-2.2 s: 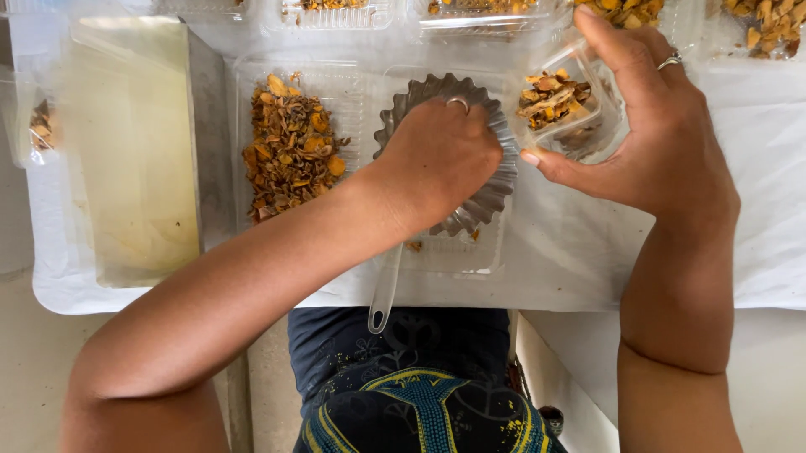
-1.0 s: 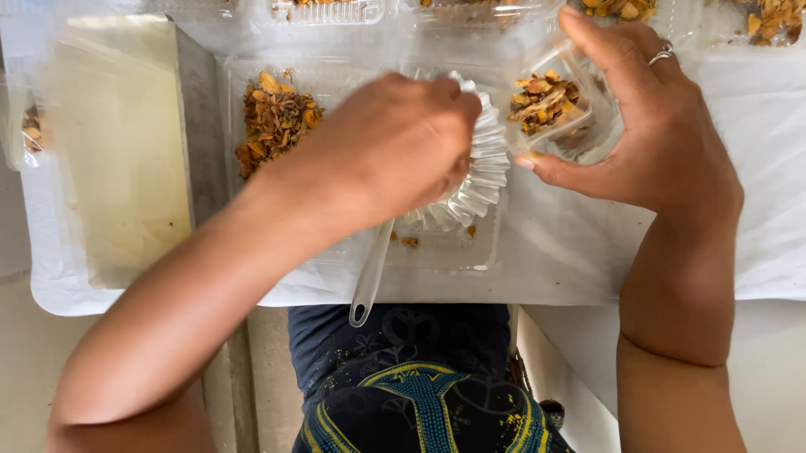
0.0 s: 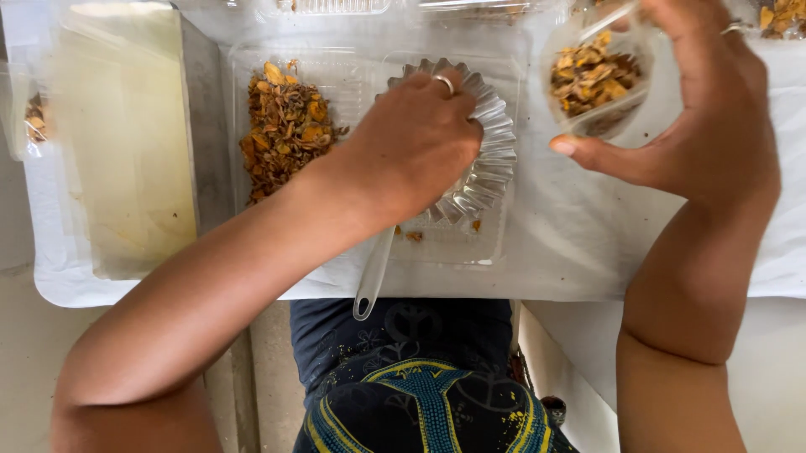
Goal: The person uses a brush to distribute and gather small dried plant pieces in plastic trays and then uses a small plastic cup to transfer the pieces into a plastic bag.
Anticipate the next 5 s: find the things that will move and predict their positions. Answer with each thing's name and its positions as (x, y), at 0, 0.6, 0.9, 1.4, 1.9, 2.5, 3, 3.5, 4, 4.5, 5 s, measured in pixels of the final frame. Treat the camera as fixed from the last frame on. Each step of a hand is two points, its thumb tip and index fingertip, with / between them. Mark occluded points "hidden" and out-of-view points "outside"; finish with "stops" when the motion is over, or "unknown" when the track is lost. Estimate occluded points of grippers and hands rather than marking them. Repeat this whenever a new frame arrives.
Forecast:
small clear plastic bag of dried pieces: (597, 76) (580, 90) (577, 92) (577, 93) (556, 128) (568, 100) (569, 100) (562, 119) (585, 119) (617, 136) (641, 130)
left hand: (448, 147)/(446, 152) (448, 147)/(450, 156) (453, 152)/(456, 167) (463, 151)/(451, 154) (500, 119)/(512, 100) (449, 152)/(449, 166) (467, 132)/(456, 138) (554, 122)/(531, 84) (555, 186)/(573, 88) (543, 165)/(567, 140) (580, 127)/(624, 70)
right hand: (559, 147)/(633, 11) (544, 153)/(610, 19) (548, 156)/(607, 14) (545, 158)/(606, 15) (524, 185)/(565, 35) (534, 167)/(590, 6) (541, 169)/(594, 5) (510, 182)/(585, 27) (523, 143)/(679, 25) (637, 164)/(604, 66) (694, 108)/(657, 71)

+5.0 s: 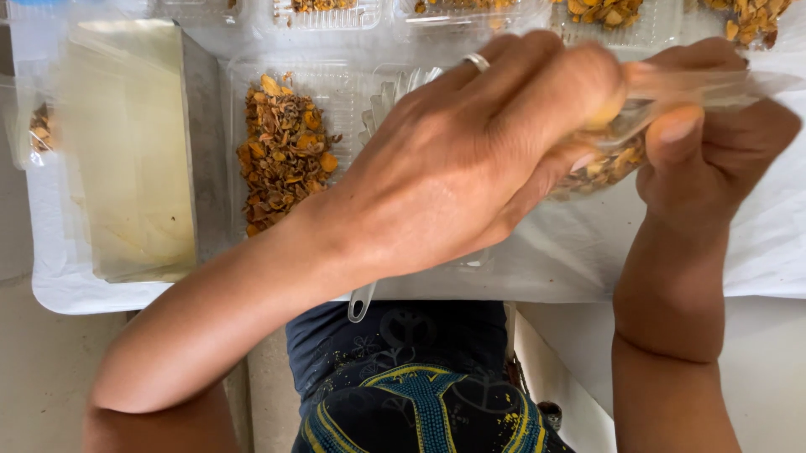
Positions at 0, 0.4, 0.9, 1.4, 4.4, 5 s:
small clear plastic bag of dried pieces: (623, 141) (627, 159) (591, 164) (591, 174) (85, 107) (85, 107)
fluted metal cup: (397, 103) (397, 103) (397, 103) (397, 103) (389, 118) (689, 87)
left hand: (567, 138)/(603, 88) (528, 122)/(606, 123) (504, 126)/(539, 123) (528, 133)/(569, 115) outside/(74, 190) (381, 250)/(357, 253)
right hand: (671, 121)/(638, 88) (678, 136)/(669, 118) (662, 123)/(629, 108) (616, 130)/(609, 121) (480, 206)/(461, 141) (722, 168)/(716, 155)

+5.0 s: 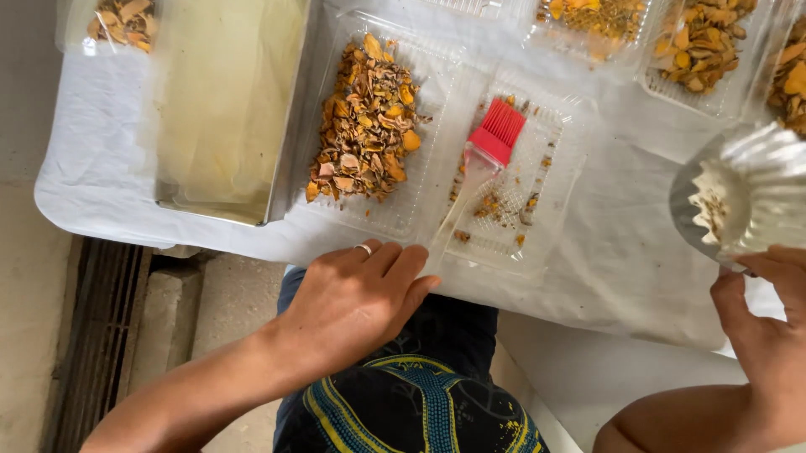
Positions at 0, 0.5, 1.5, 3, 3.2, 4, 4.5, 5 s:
fluted metal cup: (743, 195) (741, 221) stops
red silicone brush with clear handle: (466, 195) (460, 196) (421, 209) (393, 212) (401, 213) (451, 242) (413, 220) (387, 211)
clear plastic tray with crumbs: (514, 176) (514, 176) (584, 183) (601, 198) stops
left hand: (437, 276)/(411, 273) (419, 272)/(433, 234) (439, 273)/(419, 228) (399, 245)/(390, 217) (387, 246)/(385, 225) (423, 298)/(416, 266) (396, 253)/(390, 233) (362, 266)/(374, 216)
right hand: (736, 266)/(736, 254) (641, 271)/(669, 255) (629, 243)/(619, 222) (477, 199)/(474, 195) (506, 195)/(499, 184) (557, 176)/(551, 164) (606, 219)/(599, 214) (475, 176)/(478, 153)

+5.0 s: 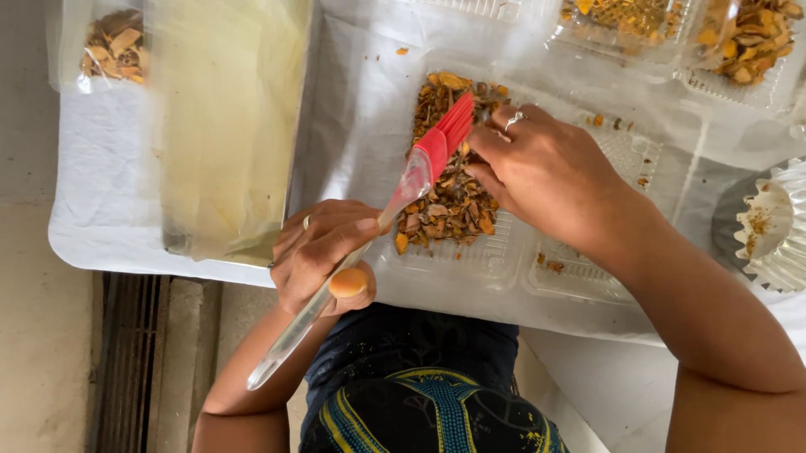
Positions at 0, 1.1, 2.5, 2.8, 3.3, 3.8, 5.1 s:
red silicone brush with clear handle: (378, 226) (433, 256) (444, 262) (446, 261) (423, 240) (407, 240) (409, 249)
left hand: (356, 284)/(369, 226) (418, 301)/(418, 266) (429, 307)/(425, 275) (431, 305)/(431, 274) (404, 280)/(402, 253) (383, 277)/(385, 248) (387, 290)/(387, 257)
right hand: (480, 168)/(482, 144) (598, 158)/(622, 160) (547, 166)/(543, 150) (558, 167)/(555, 157) (606, 197)/(620, 191) (487, 219)/(488, 180) (486, 213)/(483, 182)

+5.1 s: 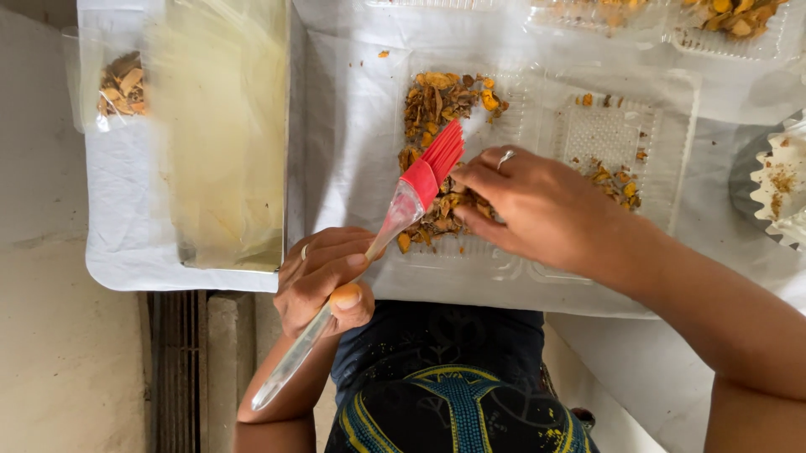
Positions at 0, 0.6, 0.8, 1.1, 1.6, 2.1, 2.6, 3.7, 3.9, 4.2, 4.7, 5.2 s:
red silicone brush with clear handle: (373, 254) (388, 270) (391, 275) (407, 274) (379, 249) (375, 256) (394, 270) (375, 254) (371, 253) (364, 259) (366, 256) (377, 275)
left hand: (351, 296)/(354, 264) (373, 315)/(374, 282) (384, 299)/(388, 284) (396, 296)/(399, 282) (362, 289)/(360, 261) (359, 291)/(358, 266) (375, 305)/(381, 280) (359, 290)/(359, 264) (353, 297)/(352, 265) (344, 305)/(346, 269) (344, 302)/(347, 268) (347, 321)/(357, 288)
right hand: (465, 209)/(458, 179) (500, 180)/(492, 152) (506, 170)/(498, 139) (520, 167)/(515, 139) (590, 196)/(590, 166) (451, 207)/(445, 192) (515, 169)/(505, 146) (602, 188)/(614, 150) (502, 221)/(501, 165) (440, 219)/(439, 175) (482, 214)/(447, 191) (515, 175)/(503, 151)

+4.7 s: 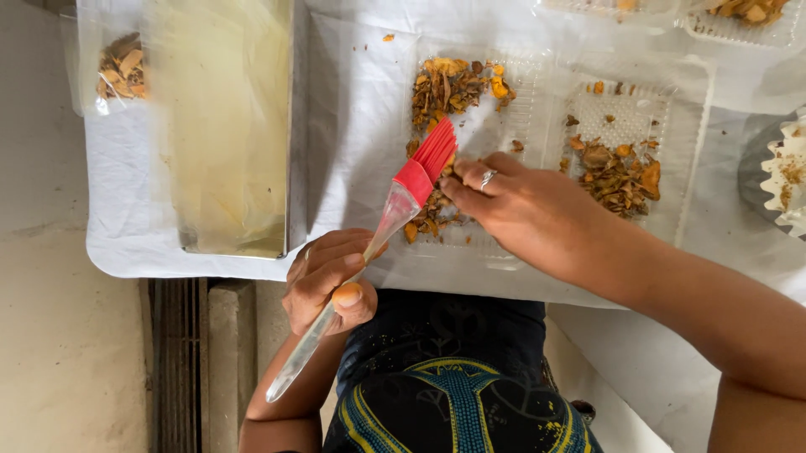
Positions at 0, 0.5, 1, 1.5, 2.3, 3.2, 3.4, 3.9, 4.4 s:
red silicone brush with clear handle: (371, 249) (383, 268) (407, 274) (394, 251) (377, 251) (383, 250) (385, 252) (416, 275) (409, 255)
left hand: (349, 295)/(352, 261) (353, 314)/(362, 281) (387, 314)/(393, 285) (379, 282)/(381, 263) (356, 298)/(359, 262) (361, 295)/(365, 260) (365, 298)/(368, 263) (398, 318)/(401, 284) (395, 283)/(396, 263)
right hand: (487, 208)/(453, 185) (523, 168)/(512, 144) (534, 159)/(526, 136) (635, 203)/(628, 176) (447, 200)/(453, 174) (504, 199)/(472, 189) (488, 192)/(481, 182) (533, 160)/(531, 143) (636, 187)/(633, 158)

